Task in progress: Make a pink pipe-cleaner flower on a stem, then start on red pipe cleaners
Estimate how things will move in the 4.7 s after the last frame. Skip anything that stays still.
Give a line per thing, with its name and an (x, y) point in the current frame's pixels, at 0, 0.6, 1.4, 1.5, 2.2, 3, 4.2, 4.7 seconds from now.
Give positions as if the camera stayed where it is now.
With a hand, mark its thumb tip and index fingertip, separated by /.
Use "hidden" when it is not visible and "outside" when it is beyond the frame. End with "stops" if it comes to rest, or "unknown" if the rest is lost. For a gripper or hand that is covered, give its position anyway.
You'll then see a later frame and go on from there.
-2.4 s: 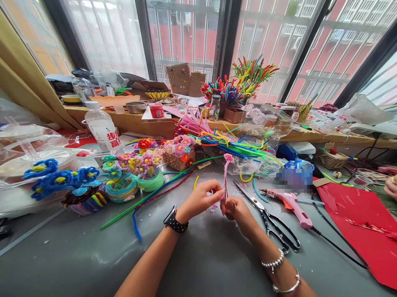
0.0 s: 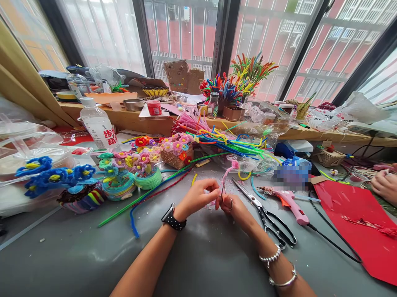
right hand: (227, 195)/(218, 212) (221, 196)/(221, 214) (226, 199)/(219, 214) (227, 199)/(221, 214) (223, 199)/(223, 213) (221, 196)/(226, 211) (222, 200)/(221, 215) (223, 199)/(221, 215)

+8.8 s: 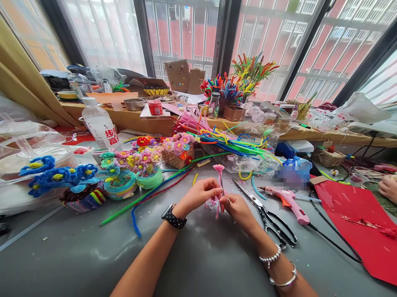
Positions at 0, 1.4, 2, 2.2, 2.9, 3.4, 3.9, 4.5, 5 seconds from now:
pink pipe-cleaner flower with stem: (220, 180) (220, 180) (212, 172) (213, 171) (231, 186) (246, 180) (240, 180) (210, 161) (212, 164)
small metal scissors: (224, 195) (225, 194) (227, 189) (230, 189) (244, 185) (254, 185) (252, 185) (220, 198) (216, 203)
left hand: (226, 190)/(220, 194) (222, 190)/(220, 195) (216, 181)/(217, 186) (216, 180)/(218, 184) (224, 195)/(225, 200) (220, 195)/(218, 200) (227, 195)/(226, 197) (212, 177)/(214, 179) (215, 179)/(216, 182)
right hand: (221, 197)/(224, 213) (221, 198)/(224, 213) (221, 195)/(220, 207) (218, 196)/(221, 203) (227, 190)/(227, 191) (241, 181)/(243, 182) (236, 183)/(238, 184) (216, 208)/(215, 219) (213, 216)/(215, 224)

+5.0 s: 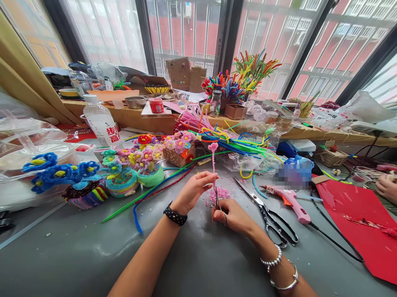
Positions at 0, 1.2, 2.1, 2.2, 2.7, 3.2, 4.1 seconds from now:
pink pipe-cleaner flower with stem: (213, 162) (211, 161) (214, 161) (212, 162) (204, 158) (220, 166) (223, 172)
small metal scissors: (217, 200) (218, 200) (219, 198) (220, 198) (220, 197) (235, 187) (227, 194)
left hand: (217, 177)/(217, 180) (214, 175)/(214, 178) (217, 176)/(217, 179) (216, 175)/(216, 178) (212, 173)/(213, 174) (223, 181)/(224, 183) (222, 180)/(223, 187)
right hand: (214, 213)/(216, 222) (211, 209)/(220, 221) (212, 208)/(221, 219) (211, 207)/(222, 219) (211, 206)/(223, 220) (220, 195)/(218, 202) (213, 202)/(215, 210)

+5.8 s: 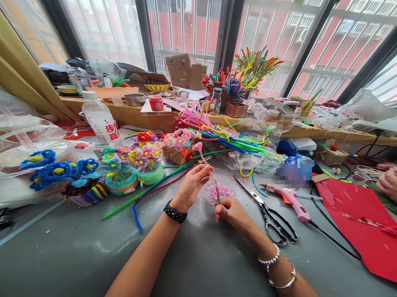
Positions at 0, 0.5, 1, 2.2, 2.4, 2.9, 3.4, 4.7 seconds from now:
right hand: (217, 206)/(217, 223) (214, 206)/(217, 220) (218, 210)/(214, 222) (212, 205)/(218, 223) (214, 205)/(217, 225) (217, 198)/(218, 215) (215, 210)/(215, 223) (206, 204)/(223, 217)

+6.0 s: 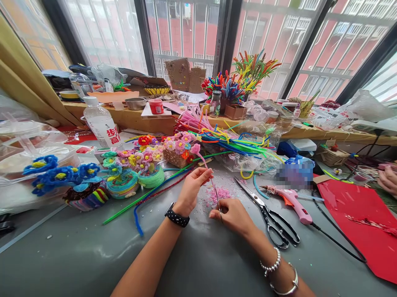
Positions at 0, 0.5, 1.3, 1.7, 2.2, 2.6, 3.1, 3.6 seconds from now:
right hand: (206, 212)/(221, 218) (206, 209)/(224, 219) (205, 211)/(223, 218) (207, 206)/(225, 218) stops

